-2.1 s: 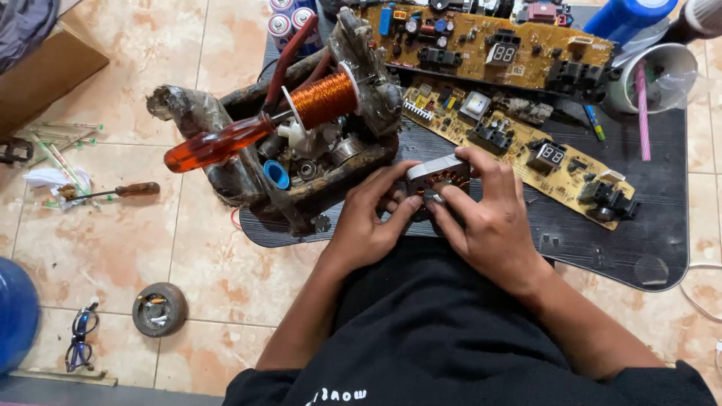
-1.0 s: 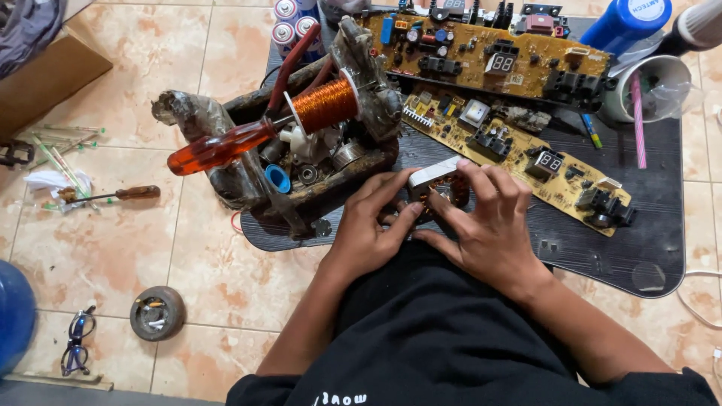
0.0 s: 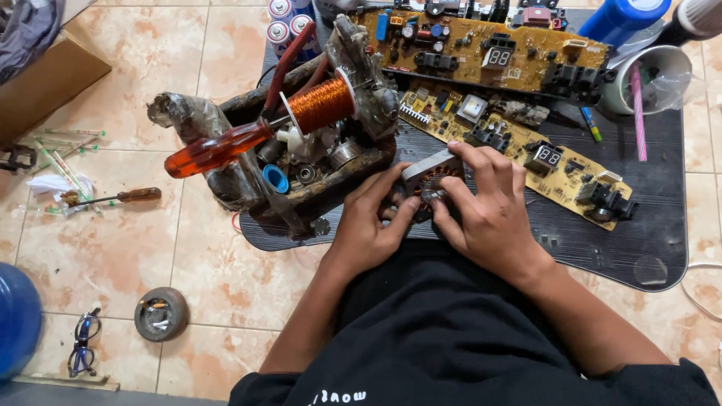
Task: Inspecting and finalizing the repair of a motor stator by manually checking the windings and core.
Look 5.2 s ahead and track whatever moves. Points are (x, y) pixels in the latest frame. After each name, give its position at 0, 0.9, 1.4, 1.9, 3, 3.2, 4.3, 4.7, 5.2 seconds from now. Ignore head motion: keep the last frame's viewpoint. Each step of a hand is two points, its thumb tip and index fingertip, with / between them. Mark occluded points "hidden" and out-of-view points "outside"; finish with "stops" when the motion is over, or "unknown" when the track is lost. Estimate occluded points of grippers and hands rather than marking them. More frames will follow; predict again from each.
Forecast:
square metal motor stator with copper windings: (434, 185) (438, 192) (437, 193) (434, 189) (441, 203) (440, 203) (432, 198) stops
left hand: (413, 198)/(407, 160) (414, 199)/(410, 164) (414, 197)/(409, 165) (413, 205)/(413, 155) (420, 210)/(423, 170) (420, 208)/(427, 175) (408, 194)/(416, 166) stops
right hand: (434, 199)/(442, 186) (437, 184)/(438, 183) (436, 186)/(440, 188) (418, 198)/(419, 193) (421, 179)/(421, 173) (419, 179)/(420, 171) (431, 210)/(430, 197) (431, 209)/(434, 204) (419, 221)/(430, 195)

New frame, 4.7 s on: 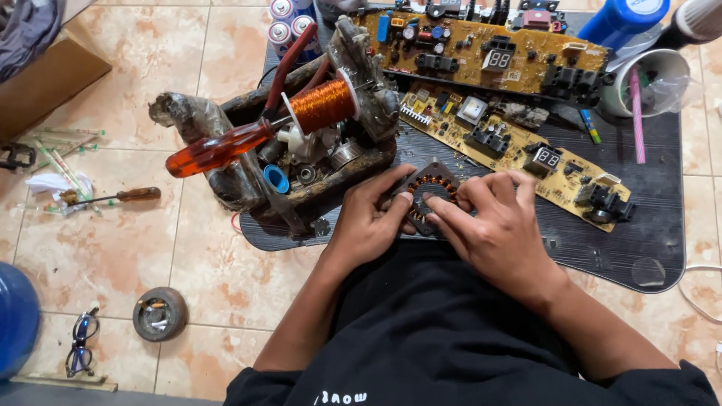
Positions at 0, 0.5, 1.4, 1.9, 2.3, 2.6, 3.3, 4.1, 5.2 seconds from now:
left hand: (407, 194)/(417, 167) (411, 204)/(416, 166) (408, 210)/(419, 174) (416, 217)/(426, 171) (420, 213)/(420, 167) (420, 212)/(420, 168) (419, 212)/(421, 167) (419, 213)/(419, 170) (417, 214)/(431, 176)
right hand: (432, 210)/(435, 205) (420, 221)/(431, 195) (412, 227)/(435, 210) (421, 231)/(442, 210) (445, 201)/(451, 196) (442, 209)/(440, 205) (445, 188)/(460, 181) (426, 192)/(420, 191) (429, 189)/(423, 190)

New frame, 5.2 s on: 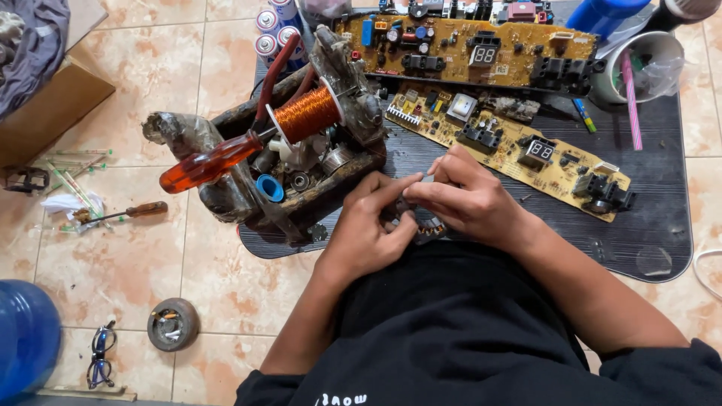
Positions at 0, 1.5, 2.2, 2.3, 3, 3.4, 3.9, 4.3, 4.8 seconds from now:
square metal motor stator with copper windings: (429, 209) (425, 209) (424, 203) (421, 202) stops
left hand: (407, 216)/(419, 177) (409, 214)/(412, 178) (406, 208)/(406, 187) (401, 204)/(402, 185) (397, 203)/(400, 172) (403, 217)/(402, 173) stops
right hand: (415, 191)/(410, 192) (415, 182)/(418, 180) (425, 187)/(419, 186) (432, 194)/(418, 189) (408, 222)/(421, 199) (403, 230)/(419, 203) (425, 221)/(418, 195) (424, 201)/(422, 196) (429, 193)/(434, 197)

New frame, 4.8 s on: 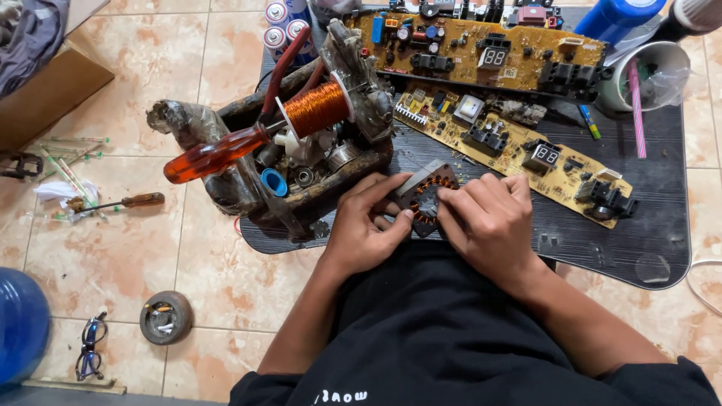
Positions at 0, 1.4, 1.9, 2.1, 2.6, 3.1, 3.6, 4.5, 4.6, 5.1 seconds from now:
right hand: (438, 193)/(442, 197) (428, 200)/(430, 198) (418, 207)/(420, 206) (418, 198)/(417, 195) (417, 191)/(421, 187) (431, 217)/(430, 206) (412, 232)/(428, 206) (422, 231)/(430, 205) (428, 226)/(429, 197) (420, 236)/(425, 205)

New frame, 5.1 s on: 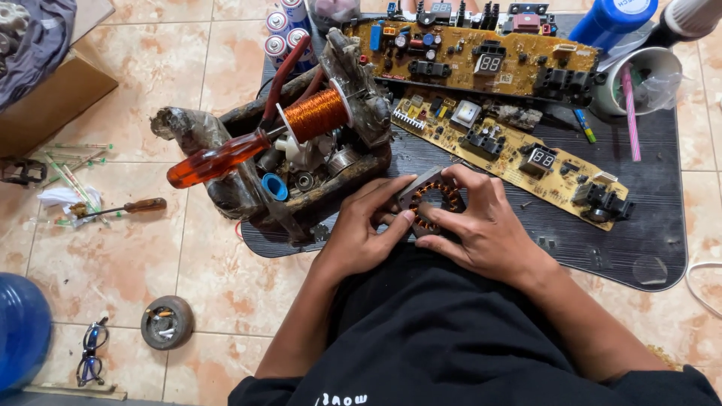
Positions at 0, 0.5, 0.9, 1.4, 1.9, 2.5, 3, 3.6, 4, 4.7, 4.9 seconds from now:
square metal motor stator with copper windings: (432, 202) (431, 204) (430, 204) (432, 204) (425, 205) (417, 207) (421, 203) (430, 200) stops
left hand: (410, 212)/(412, 175) (412, 214)/(412, 177) (414, 217)/(416, 178) (414, 210)/(417, 185) (407, 203)/(408, 184) (397, 206)/(396, 180) (398, 209)/(400, 178) (409, 212)/(417, 176) stops
right hand: (419, 239)/(423, 208) (435, 210)/(430, 206) (424, 197)/(424, 195) (420, 197)/(417, 195) (429, 249)/(434, 241) (434, 218)/(421, 205) (406, 226)/(417, 206) (416, 228)/(420, 213) (426, 223)/(424, 213) (429, 209)/(427, 209) (429, 206)/(428, 205)

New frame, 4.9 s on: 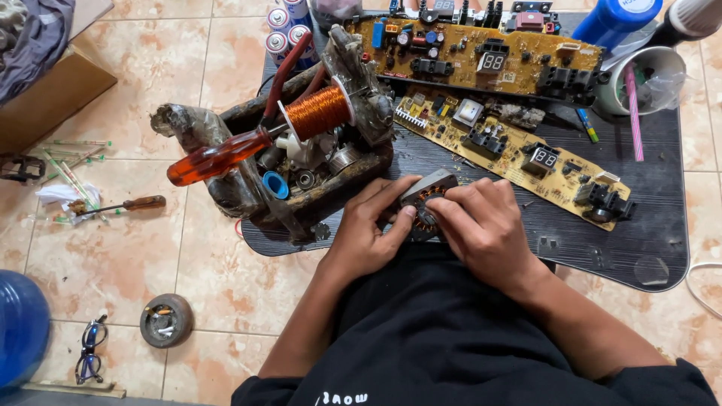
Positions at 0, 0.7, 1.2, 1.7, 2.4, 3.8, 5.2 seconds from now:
left hand: (412, 209)/(416, 173) (411, 210)/(415, 174) (408, 213)/(413, 177) (406, 209)/(412, 179) (400, 207)/(402, 172) (410, 208)/(410, 170) (404, 202)/(408, 170)
right hand: (430, 205)/(429, 204) (422, 214)/(423, 214) (421, 193)/(420, 167) (414, 192)/(420, 180) (412, 221)/(422, 200) (435, 202)/(433, 198) (409, 189)/(415, 174)

